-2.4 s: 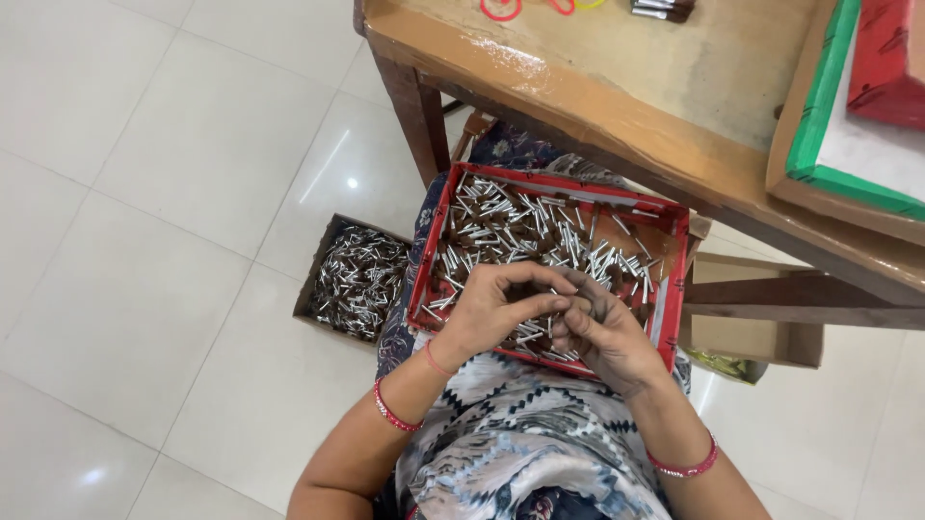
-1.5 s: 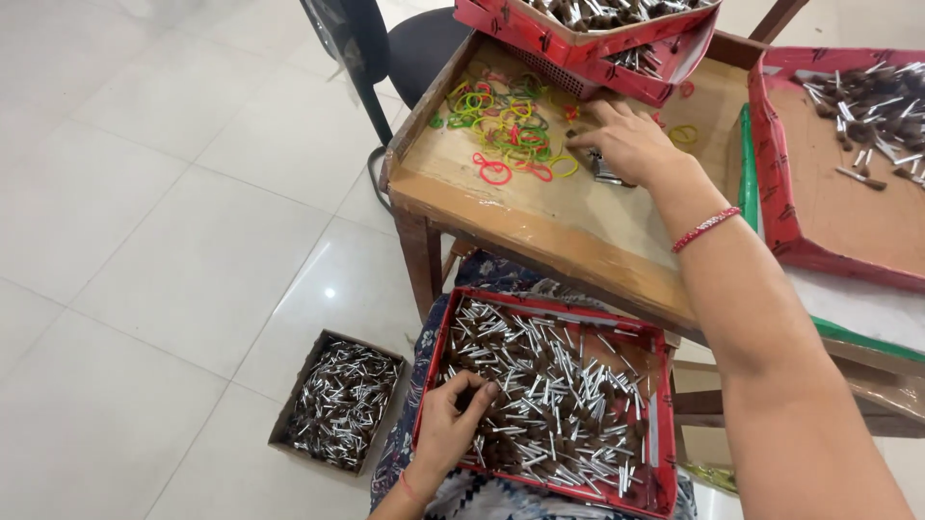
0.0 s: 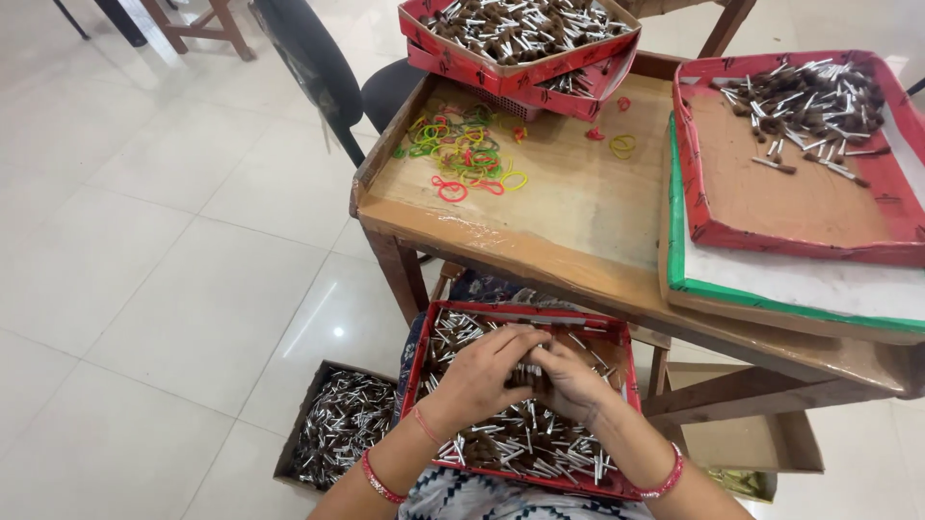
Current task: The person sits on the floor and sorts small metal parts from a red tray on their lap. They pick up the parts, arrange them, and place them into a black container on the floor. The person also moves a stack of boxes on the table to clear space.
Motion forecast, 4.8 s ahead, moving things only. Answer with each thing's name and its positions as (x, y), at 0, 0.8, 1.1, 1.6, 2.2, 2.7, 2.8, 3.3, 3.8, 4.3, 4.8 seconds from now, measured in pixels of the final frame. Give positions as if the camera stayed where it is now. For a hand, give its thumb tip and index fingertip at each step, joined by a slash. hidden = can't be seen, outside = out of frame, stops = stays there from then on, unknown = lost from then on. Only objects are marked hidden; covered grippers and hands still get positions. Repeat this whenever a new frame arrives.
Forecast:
left hand: (533, 396)/(545, 336) (508, 317)/(514, 299) (533, 334)/(540, 313) (537, 342)/(547, 321) (527, 330)/(529, 303) (525, 329)/(530, 305) (551, 348)/(559, 327) (573, 361)/(574, 334) (558, 354)/(564, 332) (562, 351)/(571, 334) (556, 343)/(564, 326)
right hand: (526, 345)/(510, 339) (542, 334)/(521, 336) (561, 343)/(525, 325) (558, 328)/(518, 317) (538, 337)/(515, 329) (534, 342)/(518, 334) (545, 339)/(526, 318) (562, 329)/(520, 310) (571, 324)/(524, 314) (581, 327)/(539, 310) (574, 331)/(537, 324)

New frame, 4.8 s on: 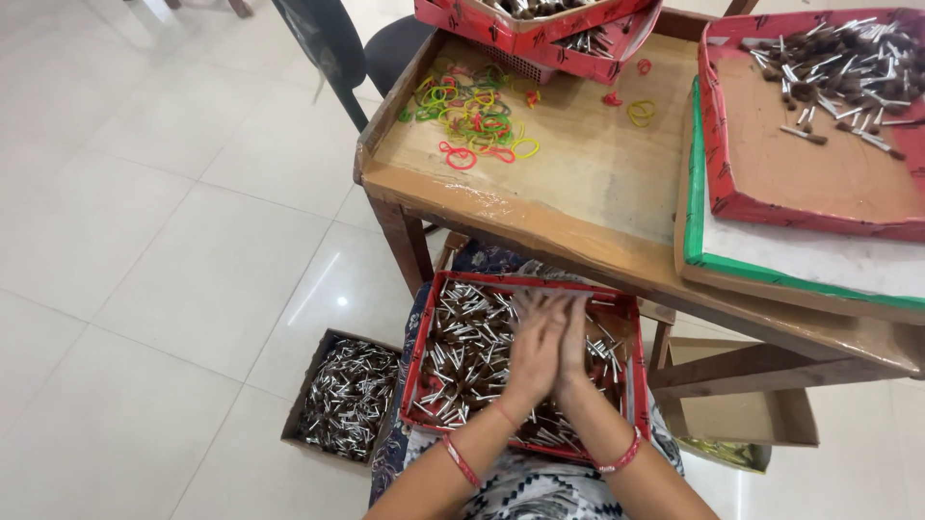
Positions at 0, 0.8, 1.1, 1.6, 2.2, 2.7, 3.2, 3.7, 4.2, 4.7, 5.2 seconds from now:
left hand: (559, 312)/(567, 294) (567, 322)/(575, 302) (571, 320)/(575, 297) (578, 332)/(581, 312) (565, 317)/(574, 295) (572, 315)/(580, 298) (571, 316)/(579, 295) (581, 329)/(589, 310) stops
right hand: (578, 299)/(540, 291) (580, 296)/(536, 290) (580, 306)/(538, 283) (584, 294)/(539, 287) (589, 307)/(544, 289) (590, 306)/(547, 287) (584, 301)/(543, 281) (588, 304)/(545, 289) (588, 312)/(546, 292) (601, 299)/(544, 288) (602, 300)/(548, 289)

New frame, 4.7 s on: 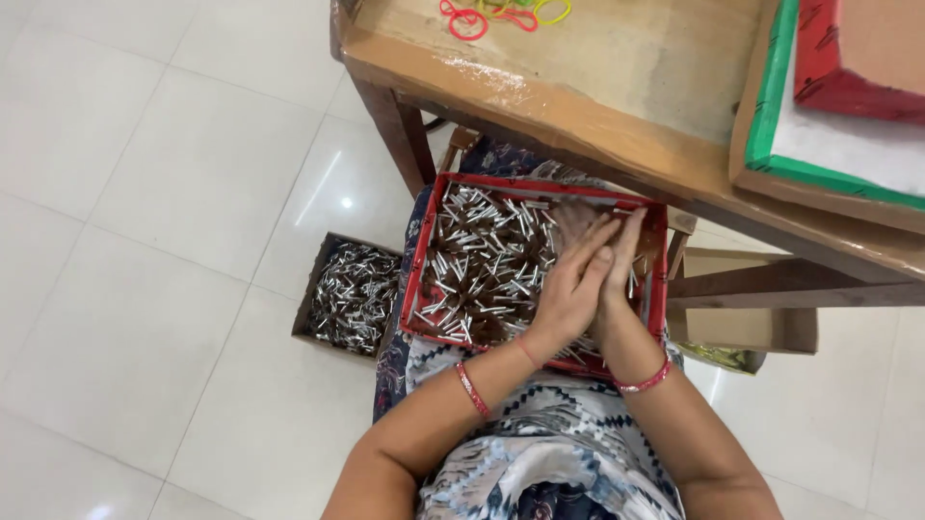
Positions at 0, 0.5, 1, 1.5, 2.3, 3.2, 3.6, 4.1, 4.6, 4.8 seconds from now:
left hand: (607, 252)/(614, 224) (602, 257)/(612, 230) (609, 259)/(617, 232) (609, 255)/(617, 226) (618, 255)/(622, 226) (606, 233)/(612, 201) (622, 255)/(626, 223) (612, 248)/(621, 221) (615, 244)/(623, 212) (598, 222)/(599, 195)
right hand: (625, 216)/(559, 204) (626, 218)/(563, 205) (631, 221)/(585, 206) (633, 220)/(576, 206) (638, 223)/(594, 204) (641, 225)/(588, 207) (648, 221)/(600, 203) (636, 228)/(592, 210) (647, 233)/(604, 224) (647, 240)/(592, 232)

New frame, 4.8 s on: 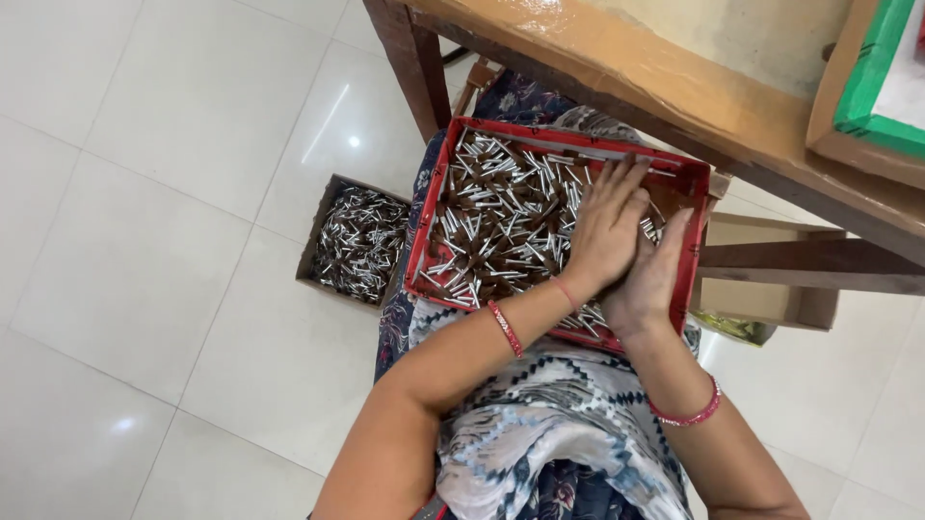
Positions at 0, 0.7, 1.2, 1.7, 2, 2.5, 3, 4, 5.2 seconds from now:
left hand: (641, 192)/(644, 162) (672, 231)/(687, 201) (680, 242)/(694, 205) (678, 243)/(689, 207) (668, 232)/(678, 199) (550, 200)/(564, 195) (543, 206)/(551, 193) (546, 259)/(556, 239) (701, 175)/(698, 165)
right hand: (695, 216)/(629, 203) (723, 218)/(651, 183) (700, 217)/(642, 179) (703, 202)/(630, 176) (685, 219)/(632, 183) (703, 215)/(657, 193) (641, 235)/(626, 219) (629, 271)/(636, 253) outside

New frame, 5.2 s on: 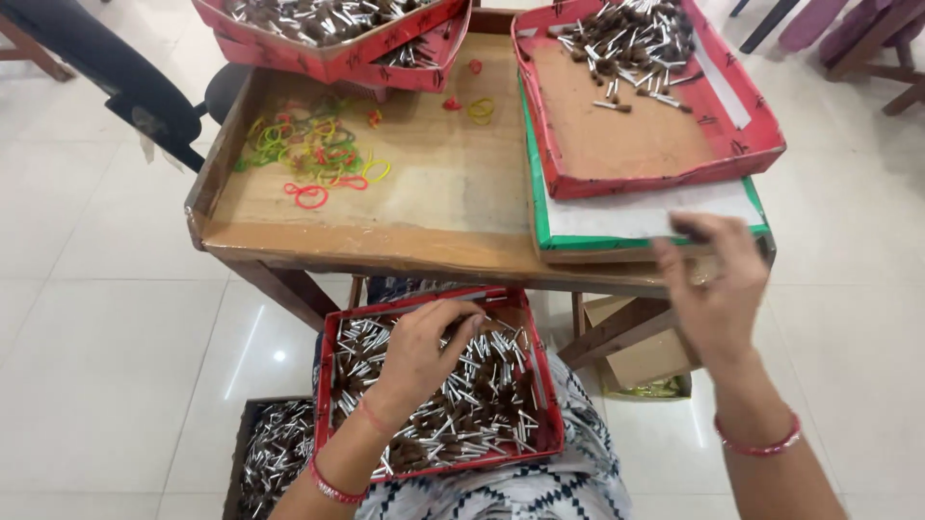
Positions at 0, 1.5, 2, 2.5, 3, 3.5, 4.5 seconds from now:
red cardboard tray partly filled with brush heads: (643, 91) (701, 55) (694, 52) (698, 61) (680, 89) (667, 98) (667, 98)
flat white-topped box with green edges: (650, 220) (720, 176) (714, 159) (716, 172) (680, 230) (673, 234) (673, 234)
large round bundle of brush heads: hidden hidden (557, 186) (546, 140) (501, 138) (452, 181) (387, 176)
left hand: (479, 319)/(476, 312) (556, 184)/(561, 144) (613, 145)/(605, 101) (568, 161)/(535, 95) (515, 173)/(467, 100) (478, 206)/(424, 142) (367, 206)/(348, 191)
right hand: (659, 240)/(676, 223) (874, 46)/(814, 64) (868, 40)/(797, 72) (872, 60)/(803, 89) (824, 144)/(773, 159) (796, 131)/(888, 86) (396, 221)/(397, 134)

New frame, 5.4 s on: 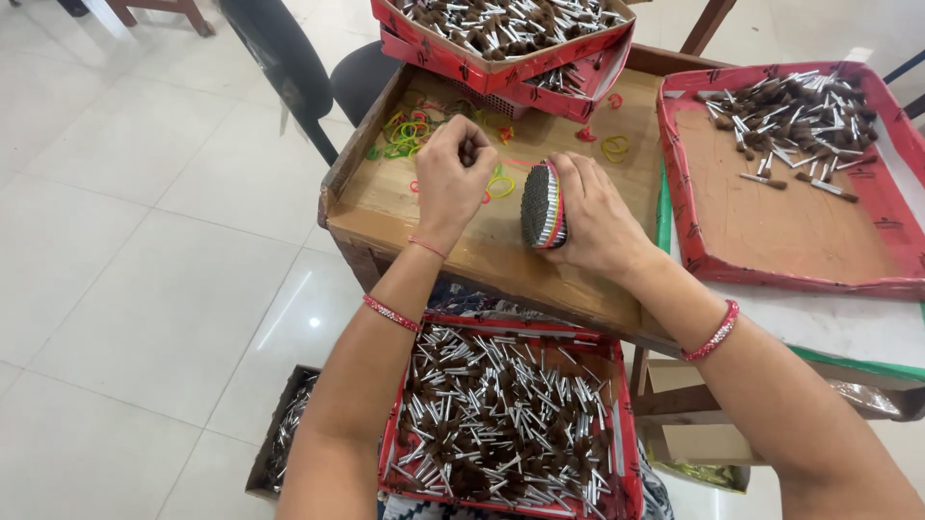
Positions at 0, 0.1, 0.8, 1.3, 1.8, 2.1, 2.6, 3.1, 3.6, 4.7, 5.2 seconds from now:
large round bundle of brush heads: (548, 205) (548, 205) (571, 185) (555, 198) (553, 195) (552, 199) (553, 200) (550, 193) (555, 200) (546, 181) (551, 202)
orange rubber band: hidden hidden (566, 181) (537, 160) (531, 157) (520, 156) (501, 133) hidden hidden hidden hidden
single brush head with silver ferrule: hidden hidden hidden (520, 175) (520, 175) (520, 175) (520, 175) (520, 175) hidden (511, 139) hidden
left hand: (488, 148)/(478, 149) (469, 152)/(463, 153) (556, 215)/(548, 186) (525, 152)/(513, 145) (521, 135)/(511, 134) (500, 125)/(493, 126) (464, 92)/(458, 96) (508, 140)/(498, 135) (499, 147)/(499, 144) (516, 144)/(515, 132) (543, 145)/(549, 124)
right hand: (545, 246)/(553, 156) (543, 243)/(552, 156) (554, 232)/(590, 150) (546, 245)/(554, 148) (541, 247)/(554, 148) (543, 245)/(555, 154) (538, 249)/(562, 163) (539, 250)/(565, 157) (544, 258)/(561, 160) (514, 230)/(550, 165) (564, 148)/(559, 130)

